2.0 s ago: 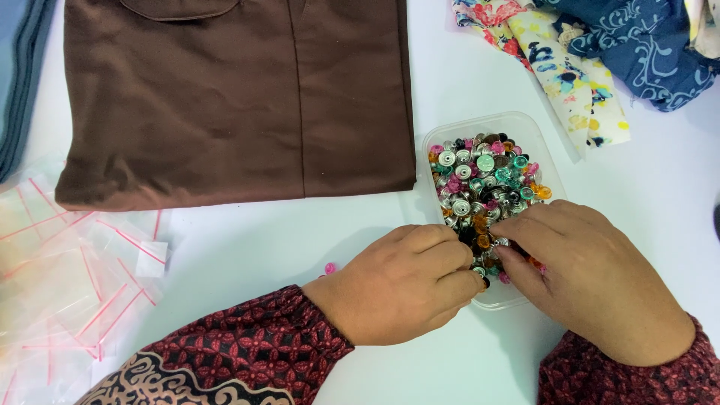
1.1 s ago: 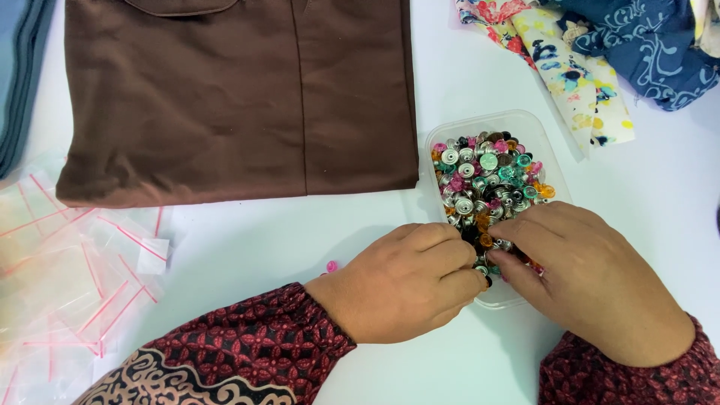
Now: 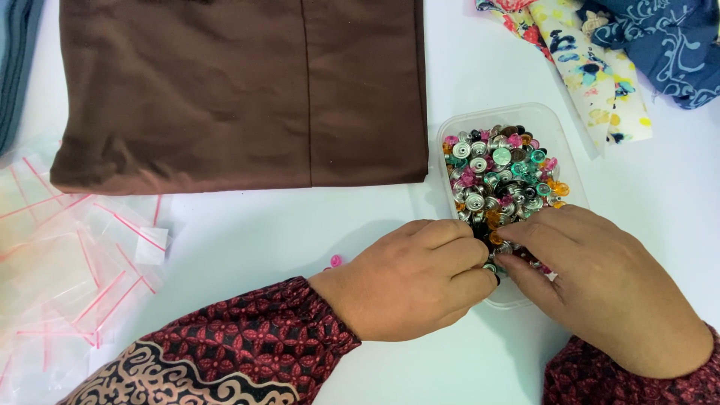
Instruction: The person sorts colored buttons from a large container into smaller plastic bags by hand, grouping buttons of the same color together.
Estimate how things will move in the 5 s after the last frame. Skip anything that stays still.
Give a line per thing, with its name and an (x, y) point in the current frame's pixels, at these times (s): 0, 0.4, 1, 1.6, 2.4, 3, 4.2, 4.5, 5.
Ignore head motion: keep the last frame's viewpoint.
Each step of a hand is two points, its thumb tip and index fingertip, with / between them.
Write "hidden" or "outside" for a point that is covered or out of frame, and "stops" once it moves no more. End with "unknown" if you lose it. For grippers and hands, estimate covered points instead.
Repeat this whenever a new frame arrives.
right hand: (504, 263)/(505, 234) (498, 276)/(495, 246) (503, 255)/(498, 237) (489, 263)/(497, 269) (532, 213)/(505, 191) (485, 182)/(469, 166) (538, 147)/(505, 136) (493, 167)/(472, 151) (496, 162)/(486, 154)

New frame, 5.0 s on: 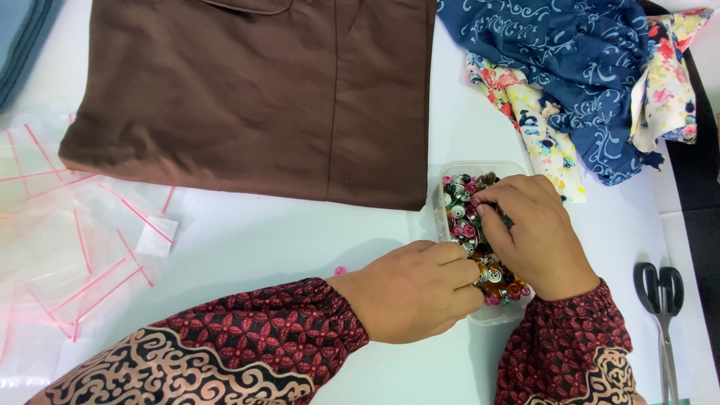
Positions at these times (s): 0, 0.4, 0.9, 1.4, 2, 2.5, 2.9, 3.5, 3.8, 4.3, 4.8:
translucent pink button: (476, 200) (482, 205) (472, 224) (459, 231) (454, 230) (449, 230) (448, 231) (442, 235) stops
left hand: (464, 301)/(456, 301) (465, 301)/(454, 302) (454, 288)/(445, 289) (433, 305)/(425, 318) (434, 307)/(432, 322) (439, 309)/(430, 325) (438, 308)/(428, 327) (432, 305)/(424, 325) (430, 306)/(426, 323) (433, 307)/(429, 321) (433, 309)/(431, 321)
right hand: (485, 206)/(478, 199) (493, 209)/(483, 203) (480, 228)/(474, 218) (467, 233)/(466, 226) (463, 234)/(461, 224) (458, 233)/(457, 227) (455, 234)/(453, 226) (448, 240)/(445, 232) stops

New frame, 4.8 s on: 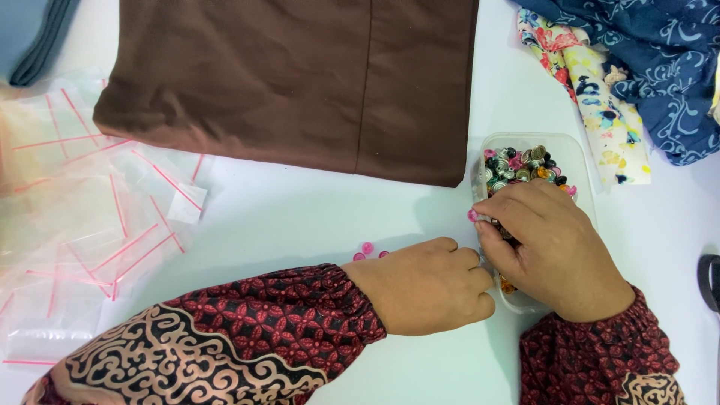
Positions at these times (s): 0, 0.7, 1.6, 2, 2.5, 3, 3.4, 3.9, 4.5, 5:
translucent pink button: (474, 215) (473, 215) (419, 224) stops
translucent pink button: hidden hidden hidden hidden hidden hidden (501, 210) (507, 208) (386, 306) (391, 295)
left hand: (463, 293)/(460, 305) (464, 291)/(462, 306) (469, 294)/(468, 306) (465, 295)/(463, 306) (464, 291)/(462, 302) (461, 282)/(466, 290) (462, 280)/(464, 289) (456, 270)/(462, 281) (348, 236)/(353, 252) (339, 242)/(360, 251)
right hand: (483, 225)/(477, 211) (482, 225)/(475, 212) (483, 229)/(477, 212) (485, 227)/(476, 208) (535, 213)/(514, 202) (507, 223)/(496, 204) (504, 217)/(504, 212) (516, 208)/(523, 204) (389, 312)/(390, 302) (417, 272)/(397, 255)

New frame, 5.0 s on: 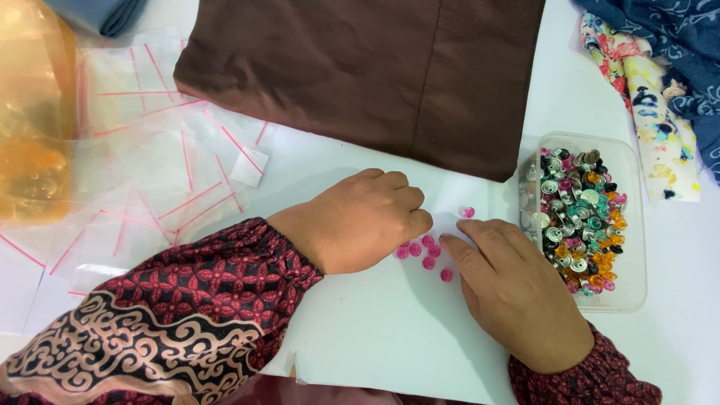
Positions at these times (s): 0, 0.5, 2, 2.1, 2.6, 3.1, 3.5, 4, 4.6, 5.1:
translucent pink button: (467, 211) hidden hidden hidden (443, 256) (443, 255) (443, 259) (444, 265) (454, 271) hidden
left hand: (387, 219)/(406, 231) (384, 220)/(406, 234) (382, 220)/(404, 236) (381, 219)/(405, 235) (382, 221)/(406, 235) (378, 220)/(405, 234) (384, 217)/(403, 236) (390, 220)/(408, 235) (387, 225)/(410, 235) (404, 230)/(407, 239)
right hand: (463, 255)/(446, 237) (484, 265)/(447, 238) (435, 280)/(423, 262) (438, 276)/(426, 261) (443, 275)/(440, 261) (447, 275)/(443, 261) (453, 268)/(443, 252) (447, 273)/(442, 256) (444, 277)/(443, 257) (442, 279)/(438, 259)

